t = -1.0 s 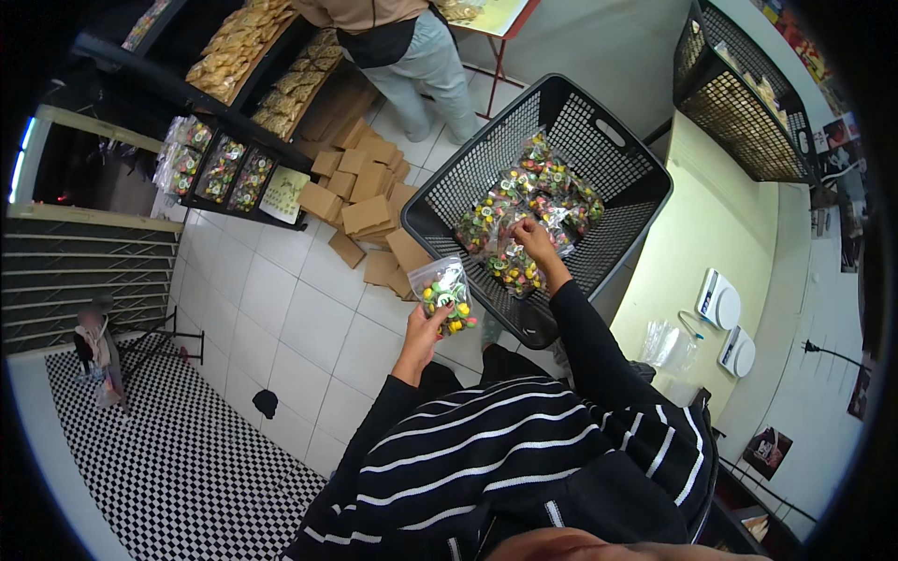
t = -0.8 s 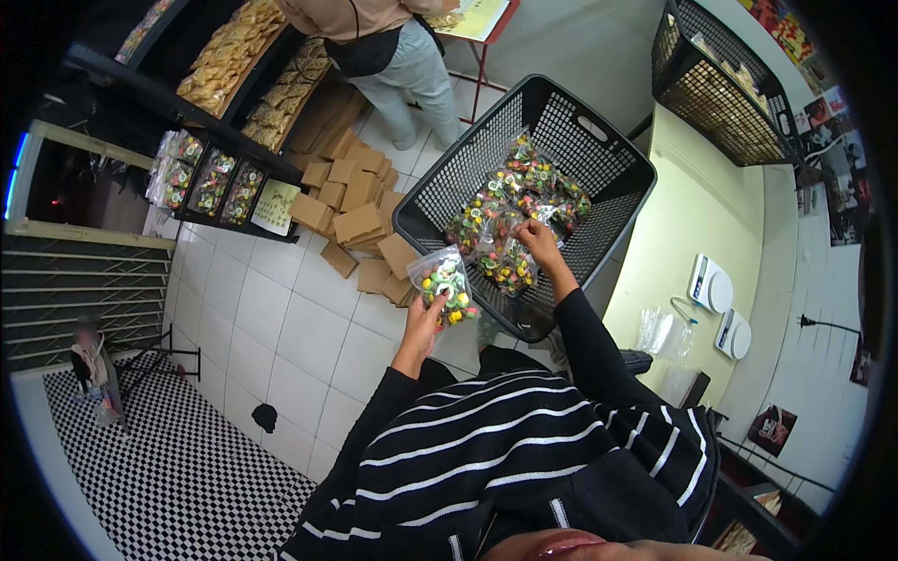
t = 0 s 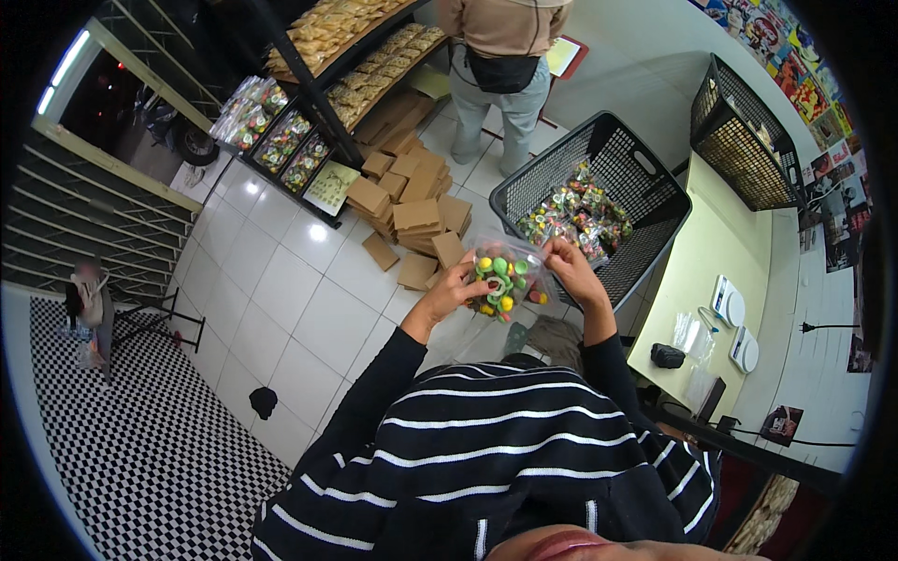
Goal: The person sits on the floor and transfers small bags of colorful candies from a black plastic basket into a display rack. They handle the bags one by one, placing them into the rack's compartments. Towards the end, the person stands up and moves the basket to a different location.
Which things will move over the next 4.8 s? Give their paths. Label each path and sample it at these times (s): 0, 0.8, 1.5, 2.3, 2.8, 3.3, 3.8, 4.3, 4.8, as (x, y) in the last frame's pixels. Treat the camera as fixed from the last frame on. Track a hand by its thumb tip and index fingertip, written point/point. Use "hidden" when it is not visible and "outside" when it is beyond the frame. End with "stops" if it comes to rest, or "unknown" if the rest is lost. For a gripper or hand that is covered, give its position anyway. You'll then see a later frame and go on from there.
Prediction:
clear bag of mostly green and yellow candies: (497, 280) (414, 294) (353, 282) (271, 271) (250, 234) (259, 216) (265, 227) (265, 224) (264, 234)
clear bag of mostly red and brown candies: (529, 280) (441, 282) (374, 270) (290, 261) (295, 202) (294, 161) (282, 169) (285, 161) (286, 169)
left hand: (492, 286)/(499, 269) (403, 301)/(409, 285) (344, 291)/(352, 279) (259, 275)/(267, 268) (246, 237)/(253, 230) (256, 217)/(263, 215) (257, 232)/(263, 229) (259, 228)/(263, 227) (260, 237)/(265, 234)
right hand: (546, 258)/(546, 261) (467, 266)/(447, 280) (375, 279)/(375, 277) (285, 273)/(292, 266) (299, 205)/(304, 196) (296, 165)/(300, 160) (281, 154)/(281, 153) (286, 170)/(291, 159) (282, 178)/(289, 165)

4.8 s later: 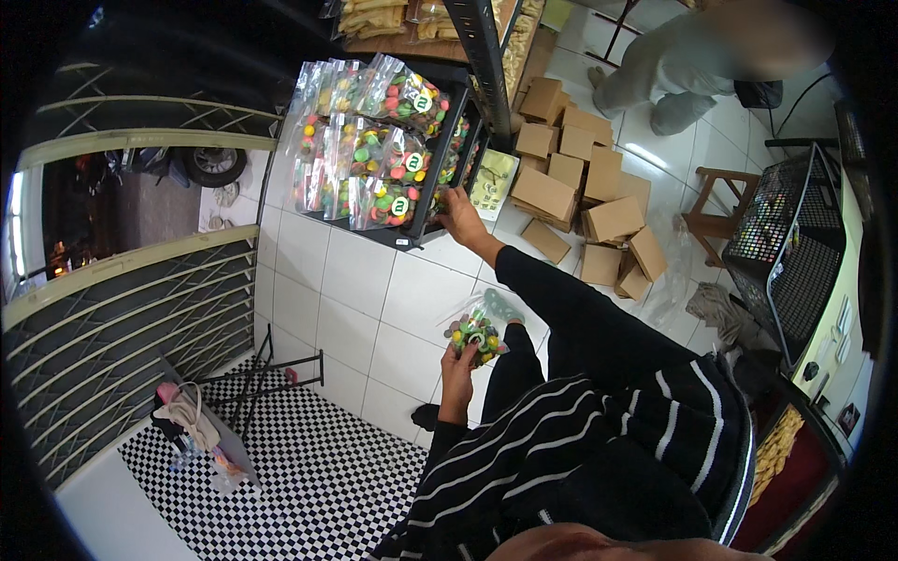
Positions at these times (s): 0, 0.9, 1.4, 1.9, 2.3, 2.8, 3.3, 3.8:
clear bag of mostly green and yellow candies: (474, 334) (486, 269) (488, 209) (467, 195) hidden hidden hidden hidden
left hand: (474, 344)/(472, 330) (489, 277)/(484, 266) (510, 338)/(506, 329) (523, 381)/(517, 374) (524, 374)/(520, 368) (518, 376)/(514, 369) (513, 370)/(511, 364) (481, 326)/(481, 318)
right hand: (441, 218)/(445, 195) (502, 281)/(498, 268) (502, 224)/(505, 208) (460, 203)/(458, 186) (464, 184)/(456, 184) (450, 214)/(458, 196) (487, 229)/(489, 210) (622, 297)/(625, 295)

